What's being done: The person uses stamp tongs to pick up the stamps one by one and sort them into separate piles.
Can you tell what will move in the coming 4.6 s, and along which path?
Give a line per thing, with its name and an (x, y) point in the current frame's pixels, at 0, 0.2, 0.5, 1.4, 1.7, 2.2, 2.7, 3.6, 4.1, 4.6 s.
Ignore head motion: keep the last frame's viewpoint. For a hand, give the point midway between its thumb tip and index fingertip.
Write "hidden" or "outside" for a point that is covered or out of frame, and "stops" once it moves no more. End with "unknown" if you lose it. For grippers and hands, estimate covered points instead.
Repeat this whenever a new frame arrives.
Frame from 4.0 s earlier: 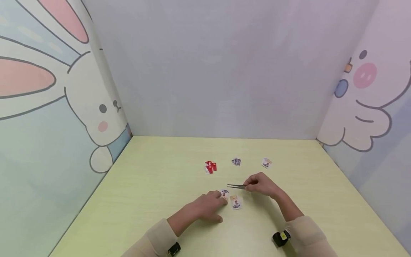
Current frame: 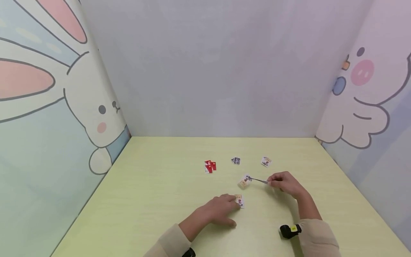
metal stamp tongs: (261, 181) (263, 181) (266, 180) (274, 173) (275, 172) (277, 169) (276, 167) stops
white and orange illustrated stamp: (245, 181) (246, 181) (249, 180) (258, 172) (260, 169) (262, 166) stops
right hand: (271, 185) (273, 185) (276, 184) (283, 178) (285, 176) (286, 174) (286, 172) (287, 173) (284, 170) (281, 171)

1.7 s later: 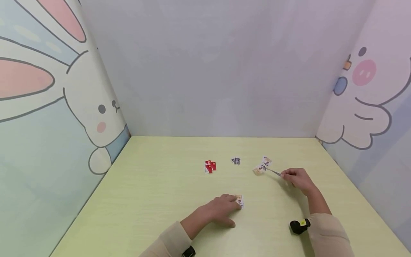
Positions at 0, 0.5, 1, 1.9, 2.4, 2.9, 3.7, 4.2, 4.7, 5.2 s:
metal stamp tongs: (275, 172) (277, 169) (277, 167) (277, 167) (276, 166) (275, 166) (270, 174) (265, 177) (261, 183) (258, 188)
right hand: (285, 177) (287, 174) (286, 172) (287, 173) (284, 171) (281, 172) (277, 178) (272, 181) (268, 187) (264, 191)

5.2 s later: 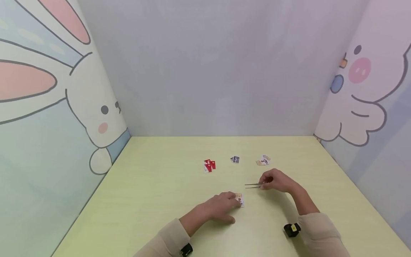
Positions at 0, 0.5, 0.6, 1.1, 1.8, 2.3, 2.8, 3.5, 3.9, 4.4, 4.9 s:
metal stamp tongs: (256, 186) (252, 189) (252, 190) (251, 191) (254, 188) (264, 184) (269, 176) (279, 169) (280, 166) (279, 166) (279, 169)
white and orange illustrated stamp: (240, 200) (240, 200) (240, 200) (239, 199) (240, 196) (249, 188) (254, 177) (263, 168) (265, 163) stops
left hand: (239, 218) (238, 218) (238, 218) (237, 217) (235, 210) (235, 205) (243, 200) (248, 193) (249, 188) (248, 187) (242, 188)
right hand: (263, 188) (259, 192) (259, 192) (259, 193) (263, 191) (273, 187) (277, 179) (286, 174) (289, 171) (287, 170) (288, 175)

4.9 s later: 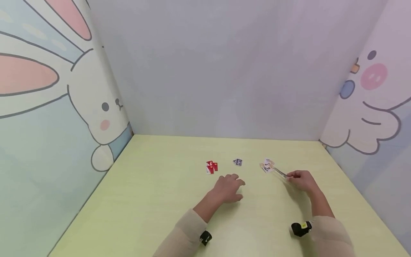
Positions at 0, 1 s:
metal stamp tongs: (283, 174) (283, 184)
left hand: (245, 193) (218, 191)
right hand: (292, 181) (291, 192)

